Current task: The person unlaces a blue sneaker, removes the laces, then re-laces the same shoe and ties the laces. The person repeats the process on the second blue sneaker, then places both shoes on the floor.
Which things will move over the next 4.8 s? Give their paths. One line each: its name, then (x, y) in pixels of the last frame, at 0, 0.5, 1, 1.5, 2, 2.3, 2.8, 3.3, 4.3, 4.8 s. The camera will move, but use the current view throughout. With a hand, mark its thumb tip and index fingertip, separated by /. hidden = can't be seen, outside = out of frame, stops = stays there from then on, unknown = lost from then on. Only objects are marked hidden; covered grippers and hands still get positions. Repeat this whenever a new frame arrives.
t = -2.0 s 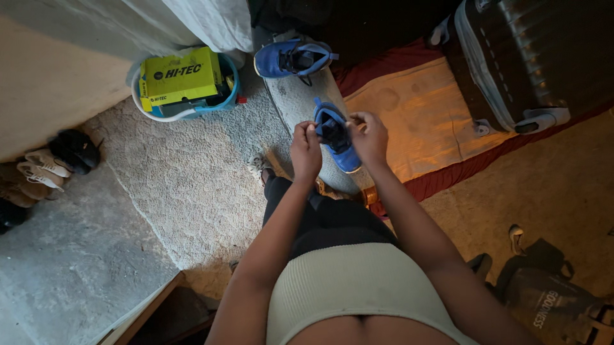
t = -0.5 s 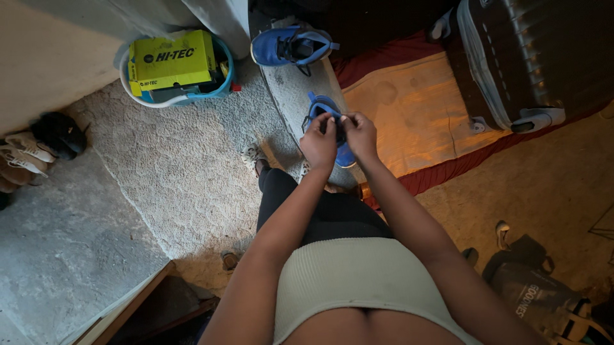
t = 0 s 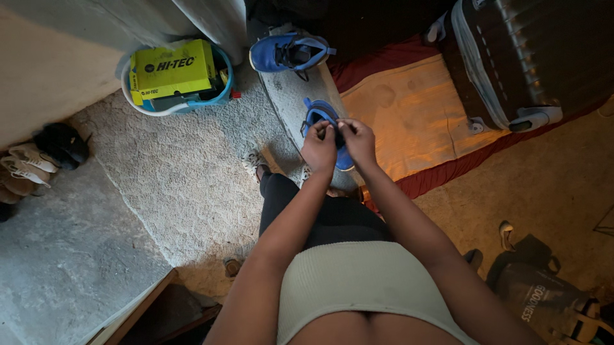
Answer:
left hand: (330, 126)/(326, 124) (323, 132)/(314, 121) (315, 130)/(306, 119) (309, 126)/(312, 118) (324, 133)/(314, 120) (321, 132)/(314, 122) (311, 133)/(308, 128) stops
right hand: (341, 124)/(339, 122) (378, 94)/(376, 96) (380, 98)/(386, 88) (332, 114)/(330, 109) (317, 114)/(322, 110) (320, 117)/(319, 107) (366, 98)/(368, 92) (352, 125)/(352, 120) (318, 136)/(324, 134) (316, 129)/(316, 128)

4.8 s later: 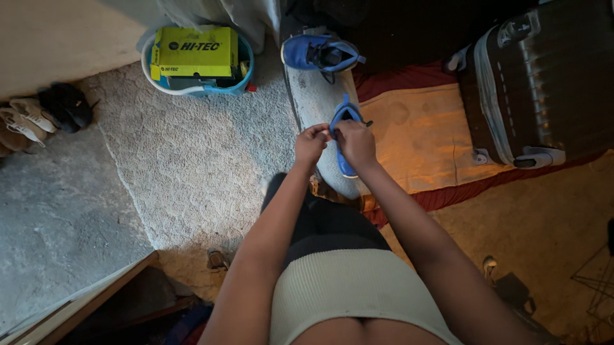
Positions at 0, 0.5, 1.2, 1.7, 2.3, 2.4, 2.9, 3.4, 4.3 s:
blue sneaker with black laces: (346, 137) (346, 138) (349, 137) (293, 116) (192, 123) (177, 126) (133, 147) outside outside
blue sneaker with black laces: (319, 54) (319, 54) (319, 54) (319, 54) (314, 49) (326, 46) (271, 37) (35, 121) outside
left hand: (327, 133)/(328, 127) (331, 133)/(331, 127) (275, 131)/(274, 126) (279, 151)/(282, 149) (225, 138)/(210, 136) (213, 141)/(196, 140) (173, 144)/(158, 153) (38, 198)/(39, 188) outside
right hand: (336, 130)/(336, 130) (336, 130)/(337, 126) (356, 123)/(349, 104) (317, 115)/(323, 106) (309, 63)/(317, 46) (330, 52)/(342, 29) (269, 45)/(266, 46) (43, 121)/(64, 119) outside

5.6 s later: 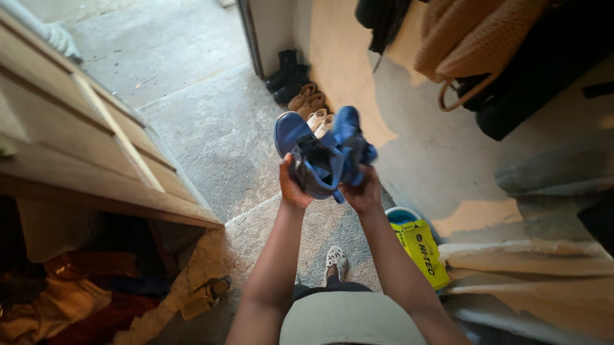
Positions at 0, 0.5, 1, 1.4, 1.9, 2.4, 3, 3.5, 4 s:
blue sneaker with black laces: (307, 156) (296, 181) (318, 191) (309, 180) (271, 171) (245, 134) (241, 101) (224, 100) (227, 95)
blue sneaker with black laces: (351, 144) (320, 134) (301, 133) (298, 127) (293, 141) (268, 114) (268, 91) (269, 51) (251, 62)
left hand: (285, 157)/(311, 144) (284, 167)/(301, 160) (303, 171)/(310, 165) (299, 166)/(307, 161) (251, 177)/(274, 153) (229, 139)/(249, 124) (230, 102)/(255, 91) (213, 102)/(231, 86) (211, 98)/(234, 79)
right hand: (364, 158)/(354, 148) (336, 144)/(311, 140) (322, 152)/(310, 152) (322, 148)/(317, 131) (314, 147)/(307, 134) (286, 107)/(281, 106) (285, 87)/(286, 87) (283, 69)/(276, 64) (262, 79)/(263, 57)

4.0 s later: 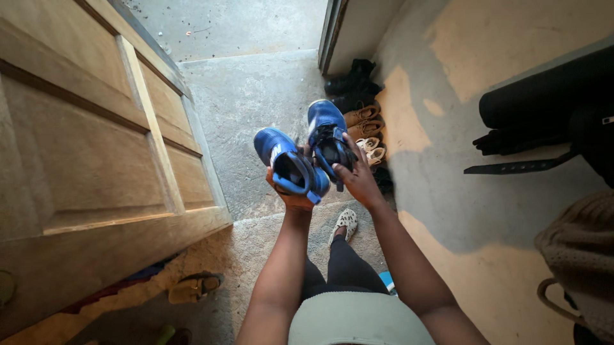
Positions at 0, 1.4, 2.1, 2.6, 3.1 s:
blue sneaker with black laces: (287, 165) (319, 201) (329, 141) (300, 106) (302, 109)
blue sneaker with black laces: (329, 137) (361, 208) (339, 111) (306, 73) (307, 92)
left hand: (267, 167)/(300, 145) (314, 205)/(323, 202) (318, 138)/(329, 132) (289, 106)/(302, 102) (294, 108)/(302, 109)
right hand: (336, 166)/(346, 134) (359, 218)/(371, 214) (345, 125)/(358, 111) (320, 101)/(318, 78) (323, 111)/(319, 95)

